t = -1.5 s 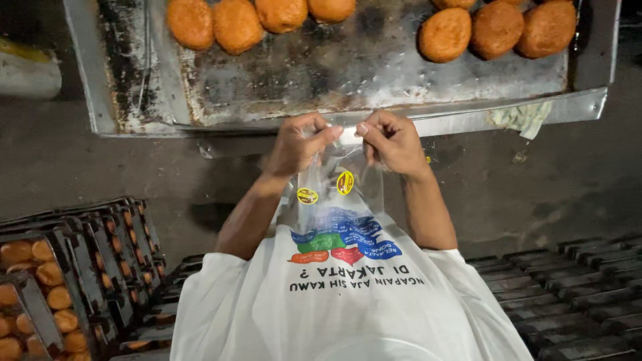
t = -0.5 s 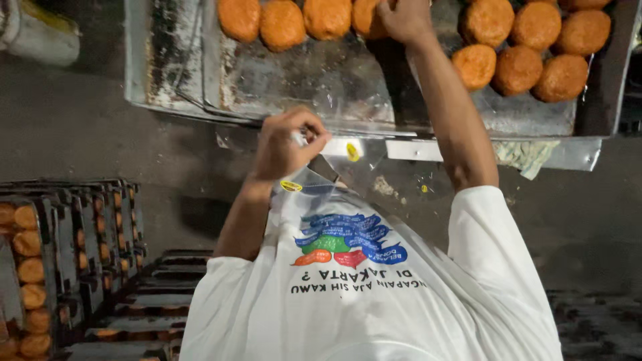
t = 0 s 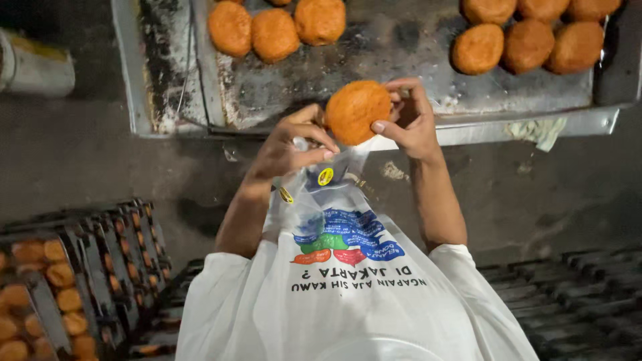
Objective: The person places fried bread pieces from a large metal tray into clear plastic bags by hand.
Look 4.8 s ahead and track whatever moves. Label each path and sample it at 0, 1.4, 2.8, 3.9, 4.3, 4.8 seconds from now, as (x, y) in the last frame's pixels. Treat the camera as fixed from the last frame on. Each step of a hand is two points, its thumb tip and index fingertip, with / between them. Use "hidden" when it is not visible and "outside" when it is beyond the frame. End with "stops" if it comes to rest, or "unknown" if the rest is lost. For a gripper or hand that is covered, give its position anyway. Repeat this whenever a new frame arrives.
clear plastic bag with yellow sticker: (288, 194) (327, 181) (365, 163) (397, 177) (383, 176) (378, 172)
left hand: (328, 160)/(334, 151) (316, 98)/(318, 106) (364, 132)/(363, 129) (379, 166)/(366, 141) (380, 170)/(381, 158) (371, 143)/(365, 152)
right hand: (376, 123)/(391, 84) (362, 179)/(354, 154) (373, 159)/(390, 116) (411, 165)/(416, 158) (401, 181)/(404, 174) (392, 136)/(388, 157)

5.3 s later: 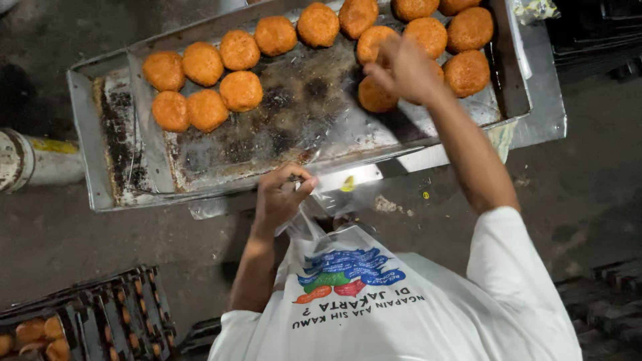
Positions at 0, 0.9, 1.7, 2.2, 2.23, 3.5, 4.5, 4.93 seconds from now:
round fried bread: (376, 45) (331, 177) (376, 189) (432, 206) (434, 207) hidden hidden hidden
clear plastic bag with yellow sticker: (339, 189) (322, 223) (352, 221) (405, 226) (406, 227) hidden hidden hidden
stack of clear plastic bags: hidden hidden hidden hidden hidden (329, 227) (360, 195) (373, 182)
left hand: (314, 181)/(309, 181) (318, 201)/(319, 194) (346, 213)/(348, 202) (385, 209)/(391, 198) (385, 207)/(391, 197) (269, 195)/(309, 172) (325, 204)/(338, 188) (357, 191)/(354, 180)
right hand: (369, 75)/(377, 57) (350, 185)/(346, 147) (384, 201)/(365, 180) (414, 206)/(400, 201) (415, 206)/(401, 200) (355, 222)/(347, 220) (382, 204)/(374, 192) (412, 194)/(399, 196)

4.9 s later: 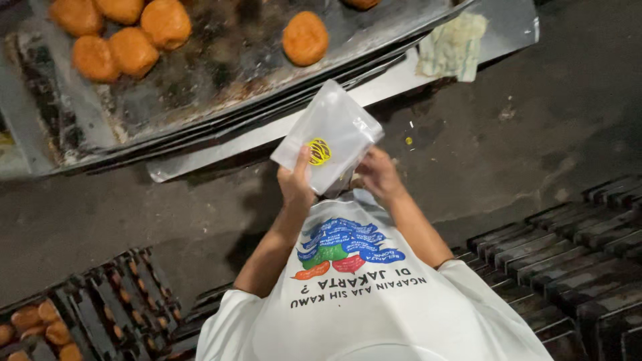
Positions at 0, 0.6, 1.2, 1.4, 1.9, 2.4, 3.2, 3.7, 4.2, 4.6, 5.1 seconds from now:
stack of clear plastic bags: (326, 140) (376, 148) (376, 139) (377, 130) (359, 125) (343, 149) (292, 147) (249, 140) (234, 157) (240, 172) (216, 149)
clear plastic bag with yellow sticker: hidden hidden hidden hidden hidden hidden (321, 136) (278, 135) (256, 159) (255, 151) (258, 136)
left hand: (307, 151)/(306, 141) (364, 129)/(363, 123) (385, 125)/(384, 118) (384, 114)/(391, 113) (359, 99)/(365, 98) (323, 123)/(338, 116) (298, 127)/(291, 116) (257, 111)/(254, 113) (249, 120)/(252, 126) (235, 115)/(247, 120) (196, 102)/(212, 112)
right hand: (368, 150)/(357, 153) (395, 144)/(385, 141) (390, 144)/(379, 141) (380, 134)/(382, 123) (363, 136)/(372, 140) (360, 144)/(356, 148) (330, 118)/(334, 122) (280, 106)/(288, 113) (261, 113)/(268, 117) (265, 108)/(271, 129) (252, 68)/(269, 83)

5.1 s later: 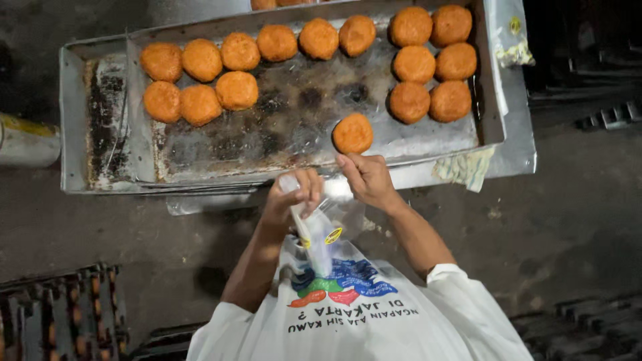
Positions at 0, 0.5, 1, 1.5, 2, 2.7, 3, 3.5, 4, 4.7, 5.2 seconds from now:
round fried bread: (352, 133) (353, 136) (337, 168) (331, 206) (361, 69) hidden hidden hidden hidden hidden hidden
round fried bread: (414, 65) (414, 65) (414, 65) (414, 65) (414, 65) (414, 65) (414, 65) (414, 65) (414, 65) (377, 89) (356, 103)
round fried bread: (411, 27) (411, 27) (411, 27) (411, 27) (411, 27) (411, 27) (411, 27) (411, 27) (411, 27) (368, 49) (332, 80)
round fried bread: (455, 62) (455, 62) (455, 62) (455, 62) (455, 62) (455, 62) (455, 62) (455, 62) (455, 62) (420, 93) (437, 68)
stack of clear plastic bags: (307, 233) (315, 209) (309, 220) (304, 226) (299, 231) (305, 217) (279, 225) (284, 238) (303, 212) (263, 220) (272, 199)
clear plastic bag with yellow sticker: (337, 223) (337, 196) (326, 209) (313, 234) (370, 63) hidden hidden hidden hidden hidden hidden
clear plastic bag with yellow sticker: hidden hidden hidden hidden hidden hidden (309, 222) (315, 230) (328, 209) (290, 216) (297, 208)
left hand: (301, 191)/(307, 198) (330, 196)/(331, 187) (322, 201)/(324, 192) (328, 222)/(330, 212) (294, 192)/(296, 169) (305, 186)/(297, 185) (290, 199)/(290, 188) (290, 188)/(291, 195) (286, 179)/(292, 191) (288, 194)/(280, 191) (294, 200)/(297, 193)
right hand: (339, 160)/(347, 172) (361, 147)/(371, 119) (358, 180)/(360, 155) (343, 217)/(329, 200) (391, 89)/(386, 82) (316, 198)/(320, 199) (320, 193)/(324, 194) (327, 179)/(329, 200) (333, 167)/(334, 177) (371, 76)/(388, 41) (340, 107)/(355, 75)

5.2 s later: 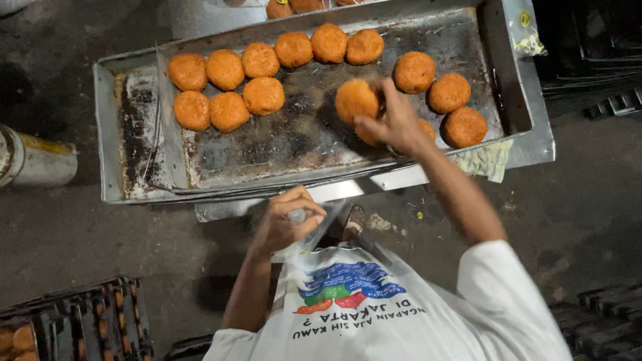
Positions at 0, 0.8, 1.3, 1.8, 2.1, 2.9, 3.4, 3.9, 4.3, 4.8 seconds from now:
round fried bread: (369, 134) (369, 134) (369, 134) (369, 134) (369, 134) (369, 134) (369, 134) (387, 123) (388, 172) (404, 206)
round fried bread: (357, 101) (403, 187) (418, 205) (377, 140) hidden hidden hidden hidden hidden hidden
stack of clear plastic bags: (298, 219) (332, 237) (340, 247) (317, 226) (316, 238) (342, 232) (336, 246) (327, 219) (335, 225) (350, 244)
clear plastic bag with yellow sticker: (323, 227) (343, 228) (361, 232) (371, 140) hidden hidden hidden hidden hidden hidden
clear plastic bag with yellow sticker: hidden hidden hidden hidden hidden (363, 226) (360, 235) (346, 211) (354, 215) (364, 235)
left hand: (319, 219)/(322, 212) (342, 216)/(343, 208) (353, 226)/(356, 218) (324, 196)/(316, 176) (306, 208)/(321, 199) (343, 199)/(336, 198) (330, 204)/(330, 210) (342, 209)/(339, 204) (347, 211)/(345, 202) (350, 228)/(351, 217)
right hand: (359, 123)/(373, 91) (371, 211)/(363, 179) (379, 221)/(358, 202) (386, 134)/(376, 129) (366, 161)/(366, 144) (356, 211)/(362, 217) (362, 186)/(366, 199) (381, 147)/(397, 119) (381, 186)/(384, 155) (379, 230)/(361, 212)

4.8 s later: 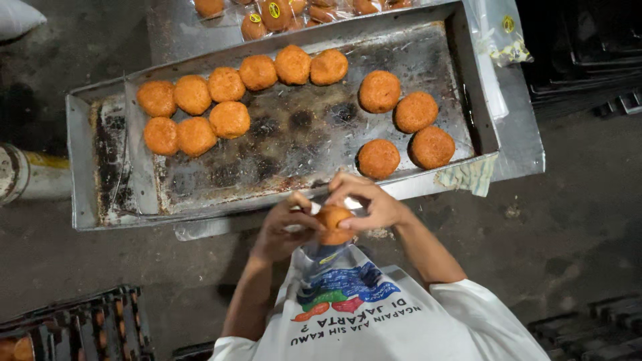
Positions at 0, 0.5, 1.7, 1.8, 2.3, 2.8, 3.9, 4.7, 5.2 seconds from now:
round fried bread: (378, 158) (378, 158) (370, 154) (362, 150) (314, 171) (296, 206) hidden hidden hidden
round fried bread: (379, 91) (379, 91) (379, 91) (379, 91) (379, 91) (379, 91) (379, 91) (396, 71) (304, 170)
stack of clear plastic bags: (319, 256) (300, 260) (300, 219) (302, 219) (294, 232) (290, 244) (289, 235) (280, 223) (283, 240)
clear plastic bag with yellow sticker: hidden hidden (325, 209) (327, 206) (316, 222) (306, 242) hidden hidden hidden
left hand: (320, 239)/(319, 229) (284, 219)/(299, 215) (319, 219)/(313, 212) (319, 221)/(312, 215) (313, 237)/(312, 231) (302, 227)/(302, 218) (284, 199)/(281, 201) (304, 211)/(298, 207) (302, 219)/(303, 211)
right hand: (345, 241)/(326, 224) (382, 112)/(381, 95) (367, 163)/(384, 135) (362, 162)/(379, 135) (342, 186)/(345, 147) (330, 217)/(315, 198) (297, 206)/(305, 216) (397, 61)/(414, 42) (333, 179)/(336, 148)

